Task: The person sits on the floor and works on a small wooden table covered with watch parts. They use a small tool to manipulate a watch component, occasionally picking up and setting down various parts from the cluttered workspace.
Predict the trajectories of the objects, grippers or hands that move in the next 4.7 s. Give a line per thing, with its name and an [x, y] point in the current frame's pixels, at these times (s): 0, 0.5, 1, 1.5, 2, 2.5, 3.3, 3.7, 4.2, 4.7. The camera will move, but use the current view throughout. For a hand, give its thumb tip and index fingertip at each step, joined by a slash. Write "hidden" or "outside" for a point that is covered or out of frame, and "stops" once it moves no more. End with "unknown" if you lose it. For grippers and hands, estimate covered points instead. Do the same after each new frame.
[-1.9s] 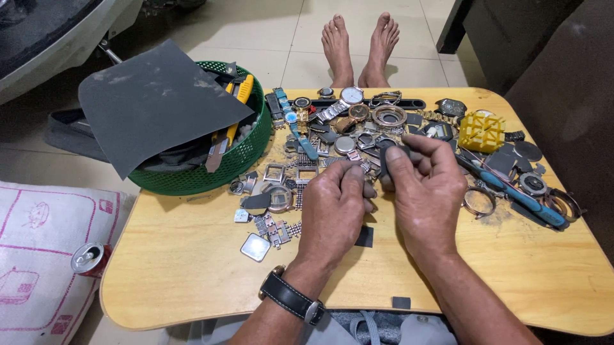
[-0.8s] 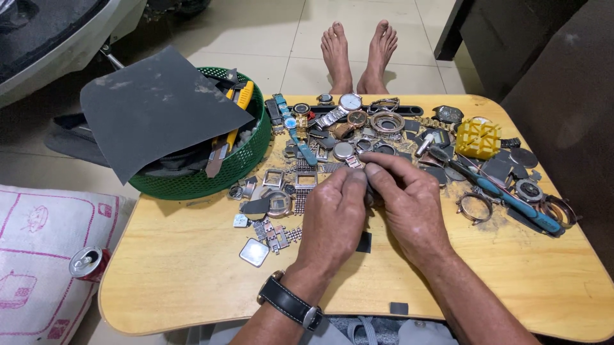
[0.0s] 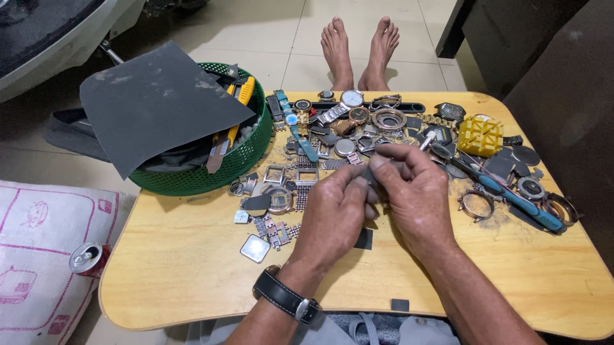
small dark sandpaper piece: [370, 176] [375, 165] [373, 170] [370, 174] [367, 179] [362, 178] [358, 178] [365, 179] [363, 179] hidden
silver metal watch band: [368, 188] [368, 177] [363, 180] [365, 187] [360, 180] [354, 174] [357, 180] [359, 182] stops
left hand: [356, 183]/[373, 175] [357, 184]/[374, 177] [355, 187]/[372, 180] [356, 184]/[378, 183] [354, 177]/[373, 174] [337, 178]/[334, 159] [350, 187]/[356, 170] [349, 189]/[342, 157] [351, 189]/[337, 154] [358, 191]/[374, 187]
right hand: [378, 159]/[380, 146] [382, 160]/[383, 149] [377, 161]/[379, 153] [372, 162]/[371, 155] [370, 168]/[371, 159] [369, 169]/[368, 155] [364, 163]/[368, 155] [366, 163]/[369, 157] [369, 166]/[377, 157] [368, 174]/[368, 167]

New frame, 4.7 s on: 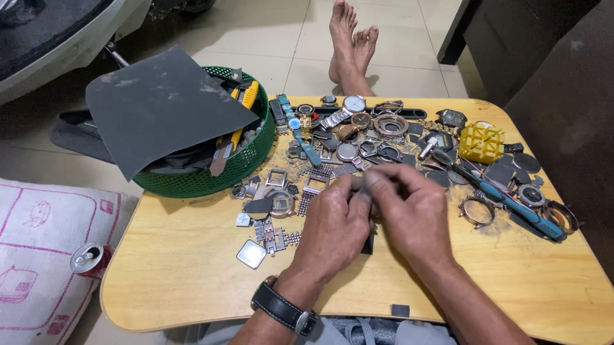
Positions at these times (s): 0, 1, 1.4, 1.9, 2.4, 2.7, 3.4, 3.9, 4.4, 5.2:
small dark sandpaper piece: hidden hidden hidden [363, 186] [363, 187] [364, 184] [363, 182] [368, 193] [377, 179] [376, 182]
silver metal watch band: [364, 189] [370, 186] [364, 199] [363, 195] [362, 193] [362, 191] [356, 187] [351, 184] [370, 191] [374, 178]
left hand: [359, 196]/[375, 192] [362, 196]/[374, 188] [355, 200]/[354, 161] [354, 201]/[349, 161] [355, 195]/[343, 157] [355, 193]/[341, 155] [356, 197]/[365, 166] [337, 183]/[361, 175] [363, 179]/[368, 193] [360, 174]/[355, 173]
right hand: [369, 179]/[369, 172] [386, 166]/[388, 161] [367, 178]/[371, 172] [370, 174]/[374, 170] [369, 174]/[373, 170] [373, 171]/[377, 167] [364, 170]/[367, 180] [370, 176]/[370, 189] [386, 167]/[387, 172] [389, 167]/[394, 166]

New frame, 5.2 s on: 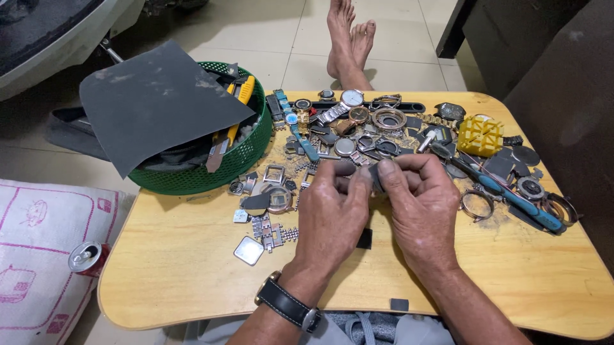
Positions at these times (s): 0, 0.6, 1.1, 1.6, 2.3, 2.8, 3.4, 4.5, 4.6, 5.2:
silver metal watch band: [374, 173] [377, 163] [364, 163] [351, 163] [375, 181] [371, 179] [371, 186] [374, 190] [374, 190] hidden
left hand: [360, 170]/[354, 169] [371, 206]/[376, 166] [365, 167]/[377, 189] [346, 169]/[358, 168] [367, 186]/[377, 190] [361, 185]/[371, 192] [358, 182]/[370, 189] [357, 184]/[368, 190] [360, 184]/[369, 190] [363, 181]/[373, 190]
right hand: [389, 162]/[394, 161] [376, 167]/[388, 155] [362, 183]/[372, 167] [391, 158]/[400, 154] [386, 152]/[394, 144] [379, 154]/[391, 144] [381, 161]/[393, 145] [367, 161]/[380, 142] [374, 156]/[384, 143] [372, 158]/[378, 144]

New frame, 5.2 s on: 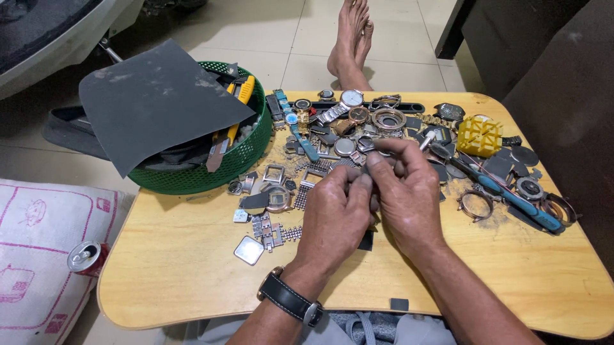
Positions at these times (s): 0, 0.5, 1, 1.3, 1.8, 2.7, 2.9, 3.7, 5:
right hand: [371, 157]/[377, 144] [365, 162]/[389, 143] [374, 162]/[393, 145] [379, 158]/[390, 145] [369, 165]/[386, 144] [370, 164]/[387, 140] [372, 159]/[390, 142] [365, 154]/[383, 138] [363, 157]/[369, 146]

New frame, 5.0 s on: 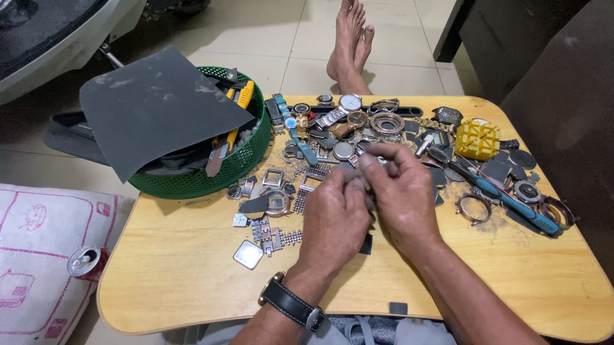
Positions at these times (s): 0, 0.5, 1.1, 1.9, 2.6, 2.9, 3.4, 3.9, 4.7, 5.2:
small dark sandpaper piece: hidden hidden hidden hidden hidden hidden hidden [369, 170] [368, 170] [379, 161]
silver metal watch band: [365, 183] [364, 183] [364, 183] hidden hidden [362, 179] [365, 180] [369, 182] [367, 181] [375, 177]
left hand: [353, 184]/[365, 186] [354, 183]/[364, 187] [354, 184]/[366, 185] [367, 189]/[372, 195] [353, 185]/[366, 187] [355, 184]/[366, 187] [355, 184]/[366, 190] [359, 187]/[369, 188] stops
right hand: [361, 160]/[366, 149] [359, 162]/[374, 147] [364, 155]/[375, 142] [369, 152]/[377, 142] [364, 168]/[378, 143] [366, 163]/[377, 143] [357, 164]/[376, 140] [371, 152]/[383, 146] [371, 157]/[387, 142] [384, 147]/[395, 139]

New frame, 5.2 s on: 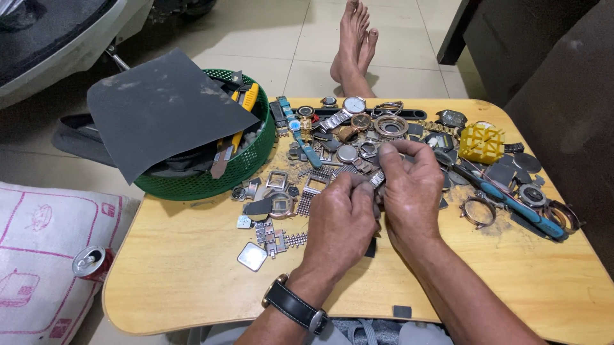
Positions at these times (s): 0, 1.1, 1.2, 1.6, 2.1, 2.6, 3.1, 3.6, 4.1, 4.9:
small dark sandpaper piece: [381, 163] [372, 170] [371, 171] [369, 168] [369, 168] [370, 169] [370, 170] [372, 168] [373, 166] hidden
silver metal watch band: [377, 178] [362, 178] [367, 180] [371, 181] [368, 180] [365, 180] [369, 182] [370, 181] [371, 180] hidden
left hand: [364, 189]/[375, 190] [354, 182]/[366, 184] [359, 183]/[370, 184] [363, 186]/[373, 188] [352, 181]/[366, 185] [355, 184]/[367, 185] [361, 187]/[372, 191] [350, 182]/[364, 185] [359, 184]/[371, 188] [358, 181]/[367, 185]
right hand: [386, 148]/[397, 141] [367, 166]/[384, 145] [377, 158]/[393, 145] [371, 153]/[384, 155] [357, 161]/[368, 150] [368, 161]/[382, 142] [372, 155]/[382, 143] [360, 160]/[373, 158] [375, 150]/[379, 148] [369, 164]/[369, 153]

